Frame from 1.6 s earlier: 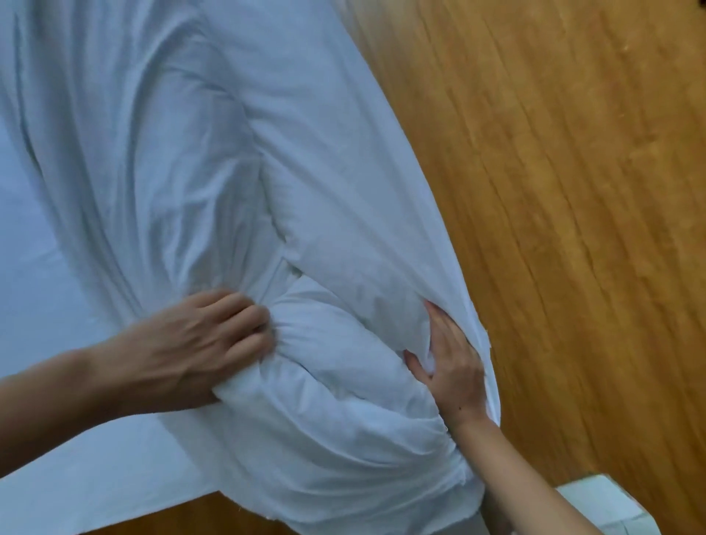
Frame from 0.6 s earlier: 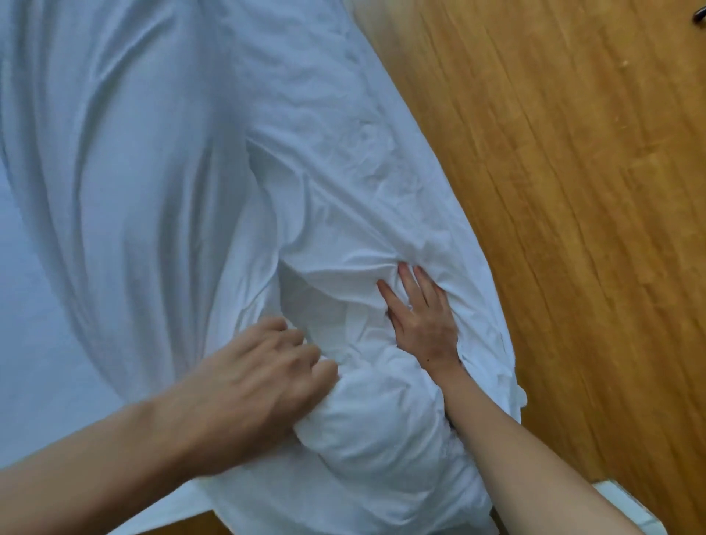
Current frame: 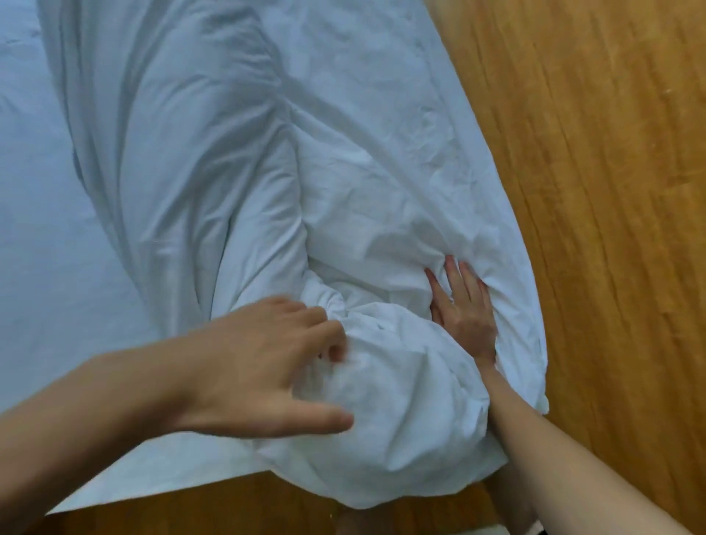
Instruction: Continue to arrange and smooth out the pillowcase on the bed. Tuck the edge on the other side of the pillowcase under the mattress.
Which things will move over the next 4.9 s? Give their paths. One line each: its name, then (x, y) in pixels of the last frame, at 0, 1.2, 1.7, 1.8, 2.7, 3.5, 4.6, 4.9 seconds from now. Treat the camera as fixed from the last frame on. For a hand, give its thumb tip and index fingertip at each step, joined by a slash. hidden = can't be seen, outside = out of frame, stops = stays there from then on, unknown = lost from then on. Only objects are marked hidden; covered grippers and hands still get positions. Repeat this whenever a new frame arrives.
white duvet in its cover: (287, 221) (283, 255) (283, 251) (283, 253) (192, 125) stops
left hand: (354, 415)/(349, 357) (245, 356)/(270, 386) (460, 357)/(443, 378) (480, 368)/(466, 387) (497, 408)/(503, 408) outside outside outside
right hand: (436, 291)/(434, 264) (451, 305)/(458, 277) (536, 393)/(537, 379) (533, 394)/(531, 387) (576, 433)/(570, 426) outside outside outside

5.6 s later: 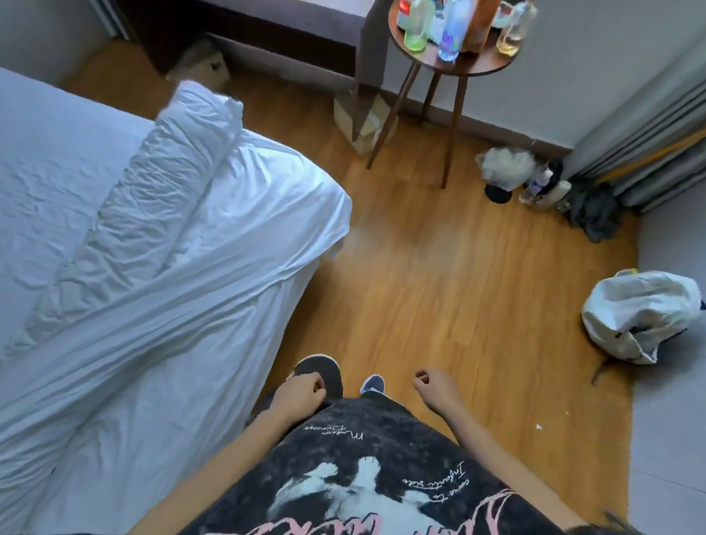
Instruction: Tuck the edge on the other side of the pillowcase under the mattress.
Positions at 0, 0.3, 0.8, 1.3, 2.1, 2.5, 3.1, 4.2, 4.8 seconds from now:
white duvet in its cover: (132, 331) (132, 331) (132, 331) (132, 331) (132, 331) (193, 183) (232, 199) (256, 226) (255, 208)
left hand: (322, 387)/(322, 390) (354, 275)/(354, 280) (343, 128)/(345, 134) (319, 97)/(324, 104) (256, 120)/(259, 125) (191, 136)/(187, 147) (237, 197)/(224, 206) (299, 248)/(302, 249) (291, 196)/(294, 196)
right hand: (415, 379)/(415, 377) (421, 277)/(421, 280) (408, 135)/(408, 138) (352, 43)/(351, 52) (175, 97)/(161, 105) (188, 149)/(177, 149) (208, 167)/(207, 177) (265, 214)/(253, 227) (265, 214)/(253, 226)

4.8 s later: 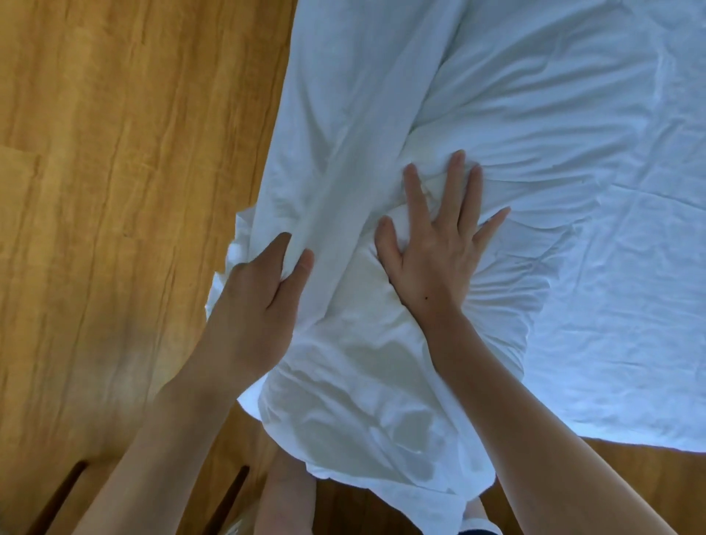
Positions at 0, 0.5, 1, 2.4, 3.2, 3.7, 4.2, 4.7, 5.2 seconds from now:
white duvet in its cover: (419, 199) (433, 227) (425, 227) (467, 261) (388, 203) (396, 193) (424, 205) (468, 199) (477, 215)
left hand: (307, 247)/(305, 270) (445, 392)/(409, 366) (395, 417)/(438, 342) (475, 449)/(489, 373) (324, 339)/(318, 368) (290, 464)/(306, 465) (252, 405)/(263, 371) (317, 366)/(308, 313) (313, 373)/(298, 322)

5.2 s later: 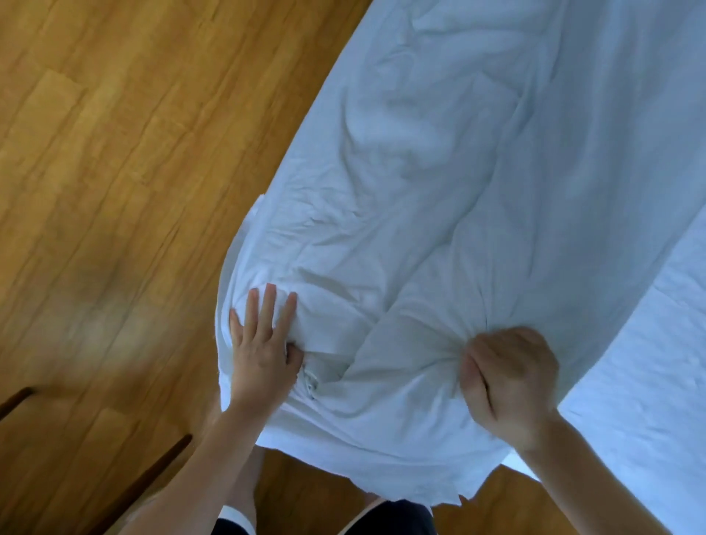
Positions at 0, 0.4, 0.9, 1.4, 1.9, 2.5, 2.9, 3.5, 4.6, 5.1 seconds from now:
white duvet in its cover: (463, 221) (460, 209) (461, 188) (471, 187) (476, 211) (473, 219) (517, 238) (525, 259) (582, 315) (609, 341)
left hand: (289, 340)/(288, 291) (291, 339)/(286, 297) (294, 340)/(288, 294) (285, 362)/(281, 294) (338, 280)/(332, 250) (387, 276)/(373, 234) (374, 280)/(354, 245) (470, 299)/(445, 263) (445, 351)/(432, 324) (594, 400)/(572, 366)
right hand: (462, 343)/(473, 367) (344, 313)/(359, 306) (358, 343)/(387, 318) (437, 313)/(472, 341) (383, 286)/(405, 278) (383, 345)/(416, 347) (648, 414)/(670, 457) (509, 315)/(506, 298) outside (635, 425)/(640, 410)

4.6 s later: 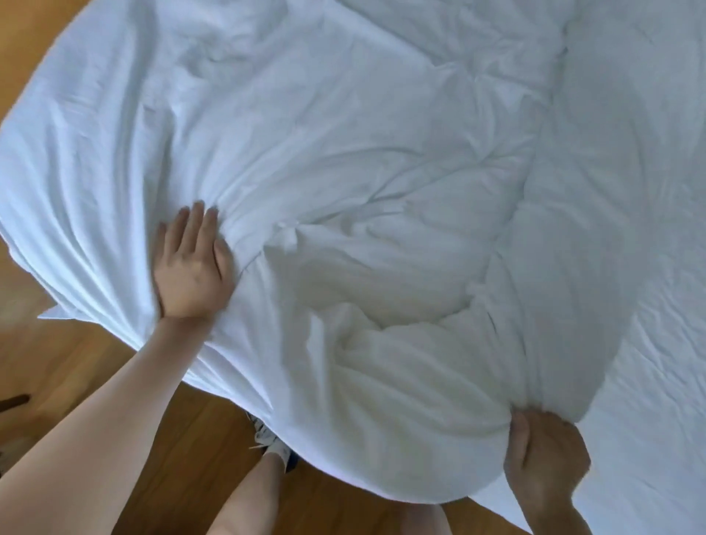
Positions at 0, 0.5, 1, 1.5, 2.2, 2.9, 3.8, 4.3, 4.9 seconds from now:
white duvet in its cover: (353, 199) (397, 242) (449, 293) (444, 266) (504, 299) (556, 346) (639, 422) (643, 420) (589, 386)
left hand: (213, 233)/(210, 208) (389, 316)/(382, 287) (349, 323)/(340, 294) (403, 288)/(381, 275) (461, 374)/(423, 335) (465, 392)/(430, 385) (509, 486)/(489, 448) (591, 491)/(568, 464) (592, 501)/(594, 458)
right hand: (525, 399)/(515, 432) (419, 338)/(448, 338) (571, 434)/(595, 442) (565, 337)/(576, 339) (572, 380)/(593, 379) (695, 464)/(701, 478) outside outside (640, 528)/(644, 503)

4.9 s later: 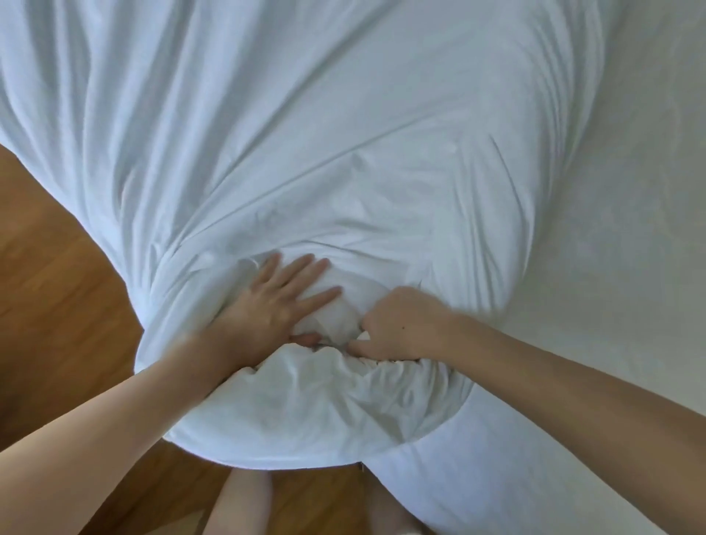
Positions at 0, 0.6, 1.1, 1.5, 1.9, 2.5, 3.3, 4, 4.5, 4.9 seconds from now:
white duvet in its cover: (320, 176) (378, 194) (383, 227) (422, 251) (428, 245) (409, 259) (448, 266) (453, 287) (529, 321) (506, 327)
left hand: (315, 327)/(332, 282) (292, 293)/(282, 247) (418, 371)/(440, 332) (405, 367)/(393, 311) (377, 346)/(366, 304) (372, 367)/(365, 338) (425, 361)/(420, 342) (450, 434)/(445, 423) (483, 436)/(439, 449) (577, 508)/(551, 471)
right hand: (333, 342)/(376, 342) (495, 416)/(506, 438) (467, 372)/(484, 366) (551, 387)/(586, 411) (583, 417)/(583, 445) (428, 528)/(401, 438) outside/(461, 532) outside/(510, 501) outside outside

